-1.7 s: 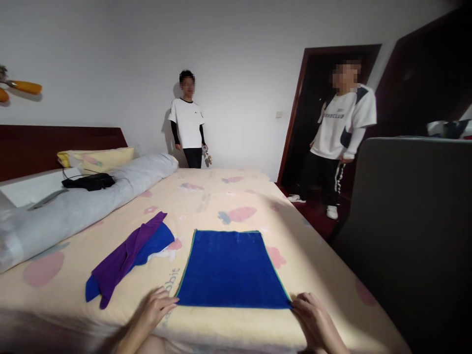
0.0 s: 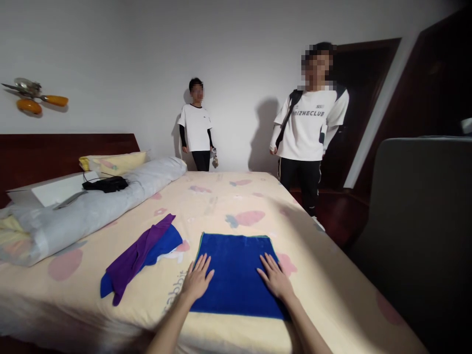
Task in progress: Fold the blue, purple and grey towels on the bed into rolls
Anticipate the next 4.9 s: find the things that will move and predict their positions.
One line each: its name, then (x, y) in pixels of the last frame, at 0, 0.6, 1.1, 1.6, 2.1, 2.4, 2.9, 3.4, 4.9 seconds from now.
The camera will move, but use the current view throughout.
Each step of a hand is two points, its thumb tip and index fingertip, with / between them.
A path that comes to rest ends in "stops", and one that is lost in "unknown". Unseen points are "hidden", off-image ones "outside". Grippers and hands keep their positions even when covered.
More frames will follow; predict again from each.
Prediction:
blue towel with green trim: (237, 272) (237, 272) (237, 272) (237, 272) (237, 272) (238, 272) (239, 265) (239, 265) (238, 257)
left hand: (213, 271)/(211, 257) (231, 262)/(234, 249) (208, 247)/(206, 238) (226, 306)/(232, 283) (187, 312)/(199, 302) (180, 307)/(196, 299) (188, 285)/(192, 286) (193, 289)/(204, 282) (224, 288)/(228, 269)
right hand: (256, 269)/(260, 256) (232, 264)/(228, 252) (260, 248)/(264, 240) (256, 302)/(249, 280) (297, 323)/(286, 311) (293, 316)/(288, 305) (292, 292)/(291, 298) (287, 294)/(278, 285) (251, 291)/(245, 273)

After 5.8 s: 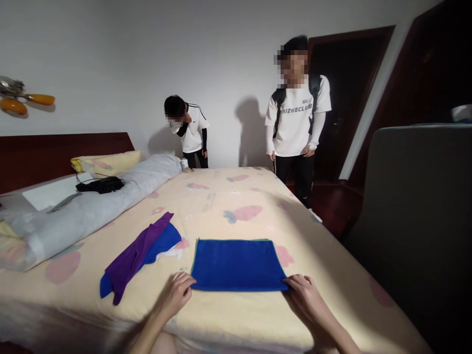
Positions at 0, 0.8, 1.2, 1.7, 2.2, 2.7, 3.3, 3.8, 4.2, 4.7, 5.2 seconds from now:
blue towel with green trim: (237, 265) (237, 263) (238, 264) (237, 256) (236, 255) (235, 254) (235, 260) (233, 254) (234, 254) (234, 254) (237, 241)
left hand: (187, 286)/(198, 283) (230, 291)/(234, 269) (193, 285)/(204, 272) (193, 261)/(199, 253) (228, 273)/(233, 255) (197, 269)/(209, 254) (192, 263)/(198, 256) (220, 261)/(225, 246) (207, 264)/(211, 249) (194, 263)/(202, 251) (205, 267)/(212, 257)
right hand: (289, 287)/(280, 283) (246, 288)/(239, 270) (288, 285)/(278, 270) (280, 261)/(277, 258) (243, 272)/(236, 257) (275, 267)/(268, 252) (277, 260)/(274, 256) (245, 261)/(238, 247) (263, 261)/(258, 247) (274, 258)/(267, 250) (270, 218)/(266, 214)

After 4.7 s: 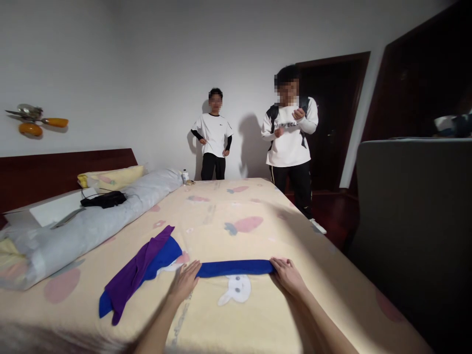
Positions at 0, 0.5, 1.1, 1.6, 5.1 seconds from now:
blue towel with green trim: (236, 267) (238, 254) (252, 267) (287, 248) (347, 288)
purple towel: (136, 271) (136, 271) (136, 271) (136, 271) (176, 276)
left hand: (195, 278)/(204, 265) (206, 283)/(213, 271) (246, 323)/(246, 309) (244, 320)/(247, 307) (214, 281)/(218, 274)
right hand: (276, 271)/(269, 262) (268, 228)/(264, 225) (257, 220)/(251, 216) (290, 199)/(284, 196) unknown

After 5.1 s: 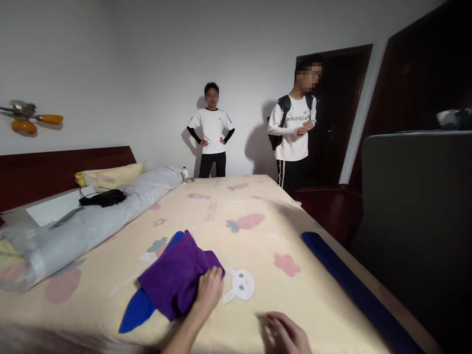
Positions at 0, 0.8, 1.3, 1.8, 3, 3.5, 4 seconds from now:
purple towel: (179, 274) (221, 293) (234, 294) (230, 296) (250, 296) (249, 298) (247, 315)
plain blue towel: (140, 303) (151, 277) (131, 273) (129, 280) stops
left hand: (217, 279)/(221, 272) (182, 268)/(183, 258) (158, 266)/(161, 259) (255, 279)/(252, 288) (219, 293)/(219, 294) (215, 269)/(213, 265) (171, 299)/(172, 294)

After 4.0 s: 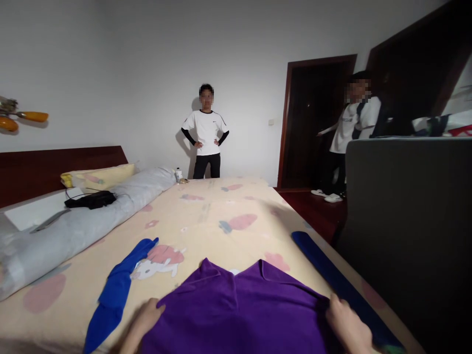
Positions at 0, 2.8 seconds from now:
purple towel: (237, 315) (231, 286)
left hand: (161, 303)/(164, 297) (171, 240)/(170, 238)
right hand: (333, 305)/(327, 301) (289, 254)/(291, 241)

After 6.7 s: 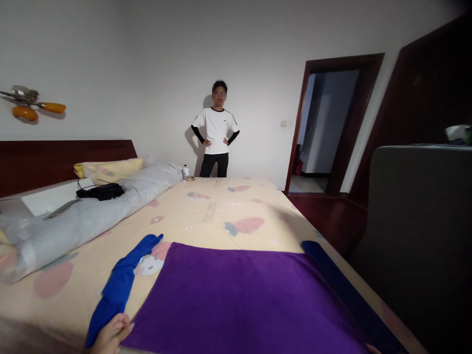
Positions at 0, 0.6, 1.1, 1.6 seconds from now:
left hand: (136, 322)/(130, 322) (187, 308)/(188, 288) (185, 303)/(191, 280) (203, 259)/(201, 250)

